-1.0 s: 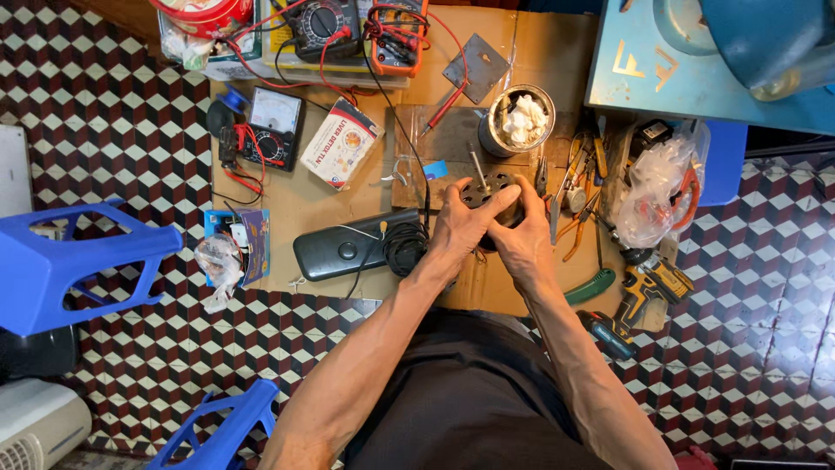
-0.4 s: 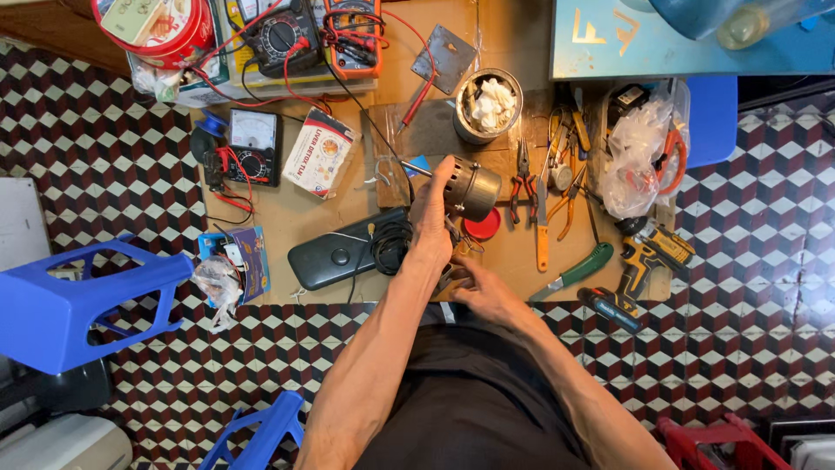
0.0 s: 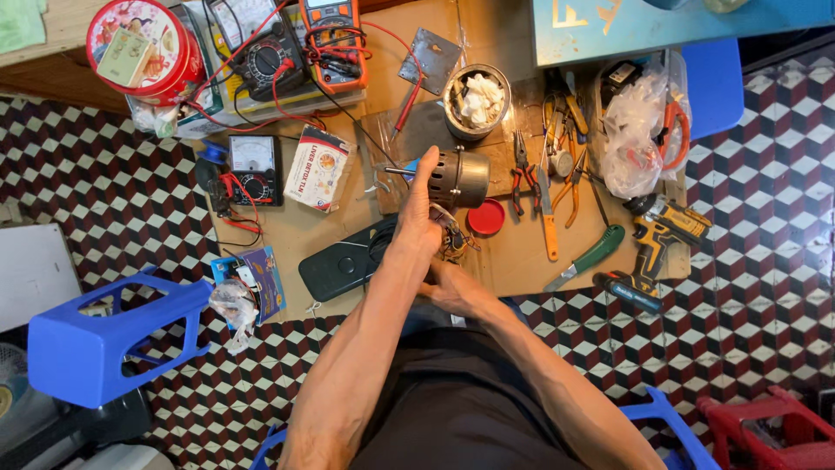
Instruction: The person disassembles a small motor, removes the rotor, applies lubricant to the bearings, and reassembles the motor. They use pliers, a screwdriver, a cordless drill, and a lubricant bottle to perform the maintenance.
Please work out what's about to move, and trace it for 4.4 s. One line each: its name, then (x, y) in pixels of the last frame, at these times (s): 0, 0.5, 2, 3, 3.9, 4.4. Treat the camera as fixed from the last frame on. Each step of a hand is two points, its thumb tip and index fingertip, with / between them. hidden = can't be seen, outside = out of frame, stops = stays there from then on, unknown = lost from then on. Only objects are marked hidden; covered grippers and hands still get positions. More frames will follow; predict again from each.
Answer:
small metal electric motor: (457, 178) (490, 208) (506, 241) (504, 198) (489, 204) (487, 205)
left hand: (432, 152)/(440, 164) (471, 177)/(478, 191) (474, 257)/(468, 210) (484, 205)/(479, 171) (466, 210)/(468, 178) (462, 210)/(466, 182)
right hand: (420, 285)/(415, 269) (530, 196)/(512, 188) (539, 204)/(483, 204) (512, 163)/(496, 171) (504, 172)/(488, 181) (502, 177)/(488, 187)

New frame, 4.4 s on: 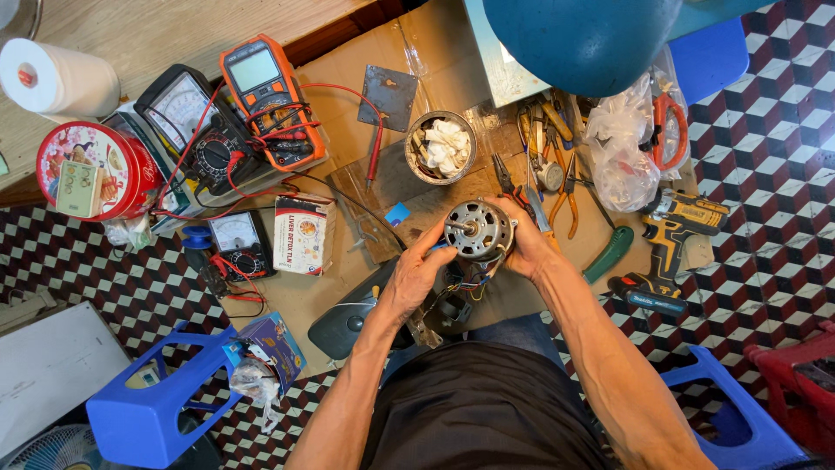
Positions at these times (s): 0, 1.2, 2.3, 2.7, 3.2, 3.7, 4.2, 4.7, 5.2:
small metal electric motor: (478, 232) (481, 236) (489, 238) (492, 242) (497, 243) (496, 250) (477, 266) (474, 254) (475, 254)
black wired switch assembly with metal bracket: (441, 315) (441, 315) (441, 315) (441, 315) (441, 315) (415, 305) (425, 288) stops
left hand: (451, 250)/(451, 213) (448, 253)/(453, 216) (463, 254)/(459, 217) (470, 261)/(462, 218) (413, 249)/(418, 213) (404, 334)/(384, 296) (432, 320)/(409, 281) stops
right hand: (489, 195)/(476, 208) (494, 198)/(475, 211) (496, 198)/(482, 210) (500, 198)/(489, 210) (507, 202)/(474, 221) (505, 212)/(470, 227) (489, 234)/(450, 249) (489, 222)/(462, 229) (492, 224)/(462, 231)

